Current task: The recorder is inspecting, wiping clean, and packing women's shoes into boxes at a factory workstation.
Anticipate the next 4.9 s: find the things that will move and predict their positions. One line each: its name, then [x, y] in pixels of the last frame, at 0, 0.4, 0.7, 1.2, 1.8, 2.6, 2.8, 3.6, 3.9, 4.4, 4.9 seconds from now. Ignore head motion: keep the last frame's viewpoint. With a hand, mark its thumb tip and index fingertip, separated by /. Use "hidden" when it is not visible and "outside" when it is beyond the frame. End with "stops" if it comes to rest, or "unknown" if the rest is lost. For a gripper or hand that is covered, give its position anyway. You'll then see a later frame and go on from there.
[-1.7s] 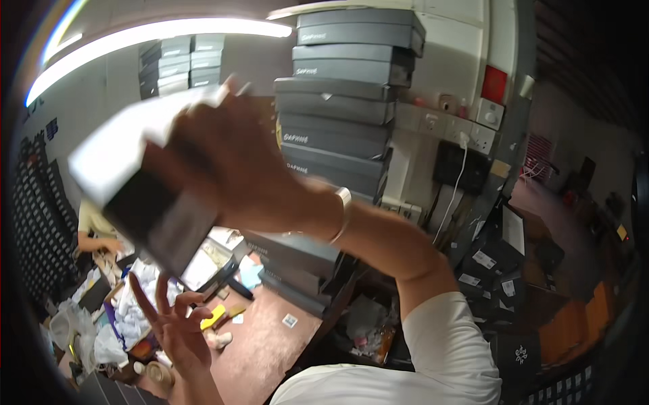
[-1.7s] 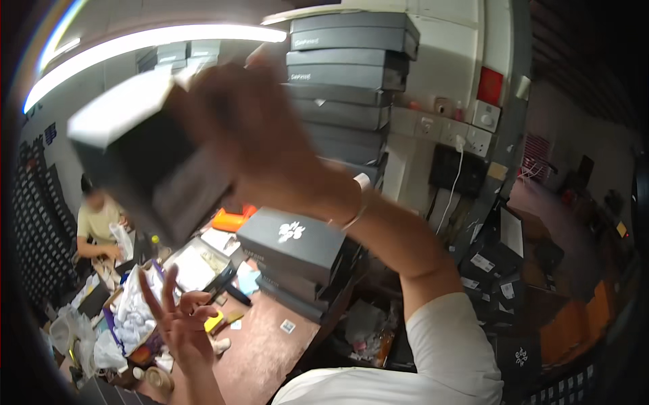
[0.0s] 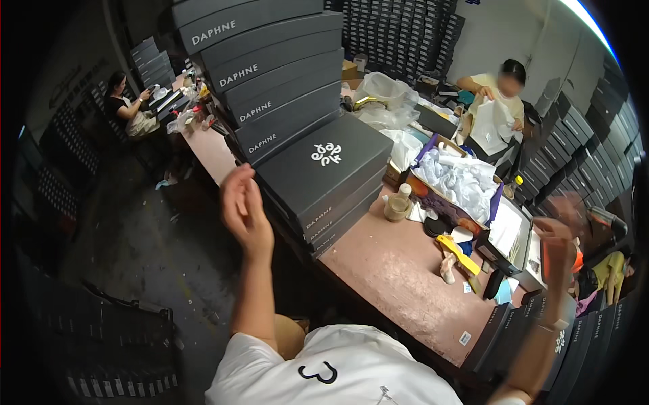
dark grey shoebox lid: [324, 164] [366, 195] [417, 280] [408, 268] [381, 246] stops
tissue-lined dark grey shoebox base: [343, 206] [363, 213] [411, 290] [441, 279] [428, 284] [440, 269] stops
beige high-heeled shoe: hidden hidden hidden [444, 262] [442, 266] [413, 278] [409, 274] [416, 274] [417, 275] [419, 273] [413, 265]
translucent plastic shoe bag: hidden hidden hidden hidden [426, 303] [443, 262] [470, 262] [460, 279] stops
left hand: [281, 182]/[275, 168] [314, 223]/[309, 218] [399, 277]/[392, 267] [393, 261]/[379, 254] [390, 318]/[401, 312] [416, 262]/[420, 278] [406, 264]/[409, 279] [392, 274]/[397, 289] [396, 277]/[394, 286] [393, 280]/[398, 285] [409, 279]/[420, 247]
right hand: [572, 245]/[600, 209] [387, 221]/[394, 207] [424, 300]/[430, 295] [409, 286]/[418, 279] [439, 288]/[444, 286] [432, 286]/[439, 274] [468, 278]/[470, 274] [423, 273]/[430, 266] [424, 276]/[432, 269] [423, 277]/[432, 269] [420, 268]/[431, 260]

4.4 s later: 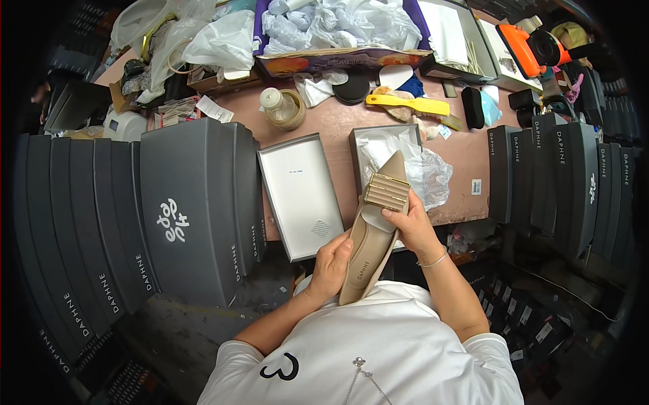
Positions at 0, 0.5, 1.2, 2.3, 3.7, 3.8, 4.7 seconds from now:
beige high-heeled shoe: [375, 229] [359, 217] [308, 218] [342, 205] [349, 235] [347, 238] [333, 231]
stained white wiping cloth: [428, 130] [428, 130] [428, 130] [435, 116] [403, 175] [394, 173] [369, 191]
left hand: [349, 241]/[359, 229] [365, 215]/[345, 167] [318, 197]/[344, 218] [321, 178]/[346, 183] [324, 197]/[374, 206] [323, 198]/[373, 205] [300, 196]/[349, 195]
right hand: [381, 212]/[382, 180] [368, 205]/[371, 167] [374, 219]/[366, 212] [432, 132]/[429, 117] [391, 188]/[403, 157] [386, 189]/[393, 168] [367, 215]/[382, 163]

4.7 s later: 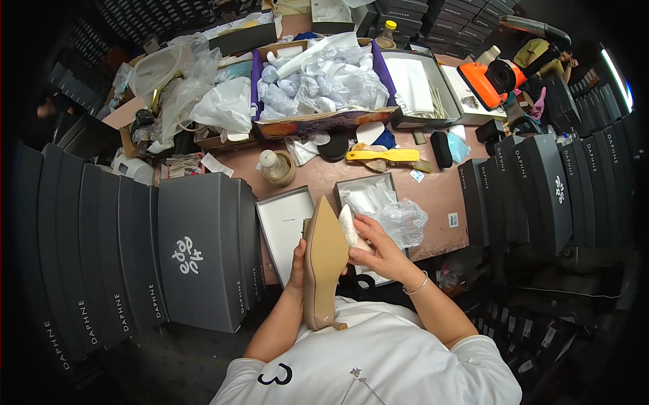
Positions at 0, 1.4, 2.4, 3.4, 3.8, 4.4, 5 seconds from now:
beige high-heeled shoe: [324, 263] [319, 264] [307, 275] [303, 279] [305, 279] [328, 282] [319, 270]
stained white wiping cloth: [351, 229] [354, 247] [274, 162] [348, 138] [303, 207] [351, 225] [322, 273]
clear plastic bottle with white cap: [274, 164] [274, 164] [272, 165] [304, 153] [275, 167] stops
left hand: [296, 238]/[336, 236] [290, 237]/[334, 229] [289, 250]/[315, 245] [280, 253]/[308, 235] [287, 251]/[307, 237] [326, 243]/[340, 231] [308, 238]/[334, 235]
right hand: [352, 250]/[361, 207] [352, 253]/[347, 241] [291, 169]/[270, 150] [335, 143]/[341, 125] [311, 218]/[304, 202] [343, 254]/[345, 246] [327, 275]/[330, 272]

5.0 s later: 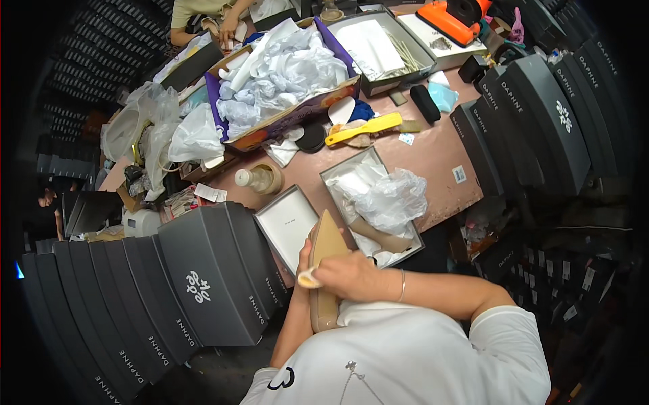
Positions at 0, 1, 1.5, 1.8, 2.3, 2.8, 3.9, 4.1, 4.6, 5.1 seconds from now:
beige high-heeled shoe: [326, 265] [328, 266] [328, 265] [317, 261] [316, 249] [303, 238] [298, 234] stops
beige high-heeled shoe: [381, 236] [381, 236] [381, 236] [378, 235] [372, 232] [366, 230] [360, 235] [361, 238] [348, 241] [378, 232]
translucent plastic shoe bag: hidden hidden hidden hidden hidden hidden [333, 235] [344, 239] [331, 244] [335, 203]
stained white wiping cloth: [309, 277] [322, 282] [308, 276] [315, 224] [314, 204] [374, 240] [364, 249] [372, 247] [377, 246] [383, 245]
left hand: [304, 239]/[331, 227] [312, 248]/[345, 233] [295, 240]/[331, 226] [300, 227]/[329, 215] [291, 213]/[326, 205] [314, 213]/[295, 196] [336, 217]/[330, 215] [347, 230]/[344, 224] [323, 240]/[327, 232] [321, 163]/[322, 171]
right hand: [327, 273]/[328, 269] [337, 276]/[339, 275] [326, 251]/[327, 249] [327, 253]/[326, 250] [325, 217]/[327, 212] [377, 248]/[379, 240] [373, 255]/[371, 246] [380, 251]/[378, 242] [361, 256]/[365, 246] [391, 251]/[391, 243]

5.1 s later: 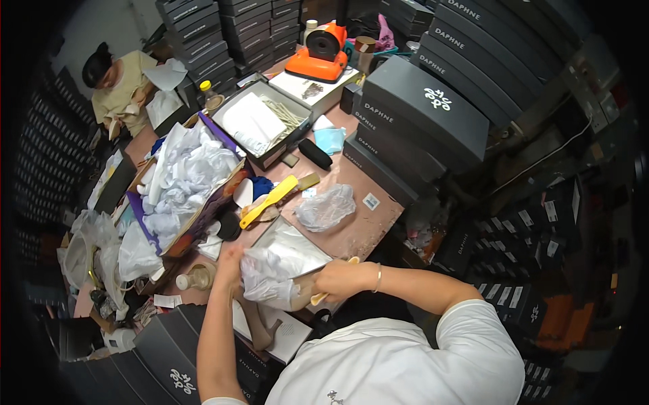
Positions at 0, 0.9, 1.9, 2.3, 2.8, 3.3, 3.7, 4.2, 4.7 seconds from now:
beige high-heeled shoe: [306, 290] [289, 275] [294, 305] [263, 318] [298, 308] [298, 302] [296, 306] [295, 305] [284, 297]
translucent plastic shoe bag: [267, 277] [238, 227] stops
stained white wiping cloth: [319, 298] [341, 284] [275, 266] [289, 304] [298, 286] [276, 265] [283, 300] [288, 279] [283, 258]
left hand: [242, 248]/[246, 254] [249, 269]/[273, 250] [309, 316]/[294, 298] [278, 325]/[266, 312] [310, 305]/[301, 292] [313, 308]/[303, 296] [309, 312]/[298, 300] [304, 312]/[295, 300] [270, 301]/[281, 291]
right hand: [328, 300]/[326, 292] [330, 277]/[317, 277] [277, 273]/[278, 267] [292, 305]/[294, 300] [302, 288]/[298, 283] [295, 295]/[292, 291] [289, 299]/[289, 295] [293, 282]/[289, 275] [276, 268]/[277, 264]

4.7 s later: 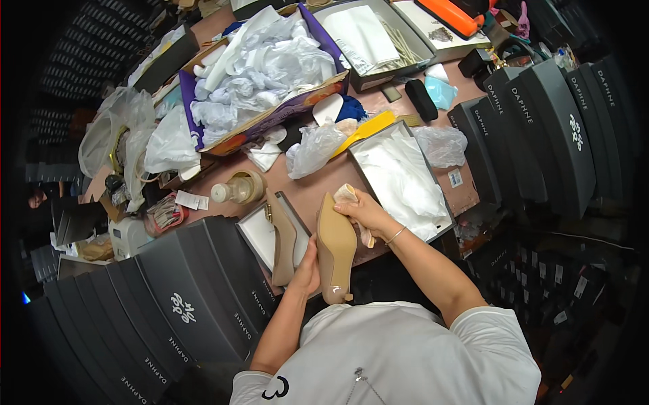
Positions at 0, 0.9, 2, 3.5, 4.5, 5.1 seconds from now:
beige high-heeled shoe: [336, 247] [337, 259] [327, 260] [295, 243] [306, 267] [302, 269]
stained white wiping cloth: [347, 197] [317, 209] [314, 244] [327, 173] [327, 171] [292, 206]
left hand: [315, 242]/[328, 231] [310, 227]/[340, 220] [296, 226]/[325, 211] [247, 224]/[282, 196] [270, 235]/[300, 216] [267, 240]/[299, 227]
right hand: [336, 206]/[336, 200] [323, 242]/[324, 238] [329, 250]/[326, 248] [324, 171]/[329, 144] [330, 173]/[340, 149] [297, 218]/[282, 205]

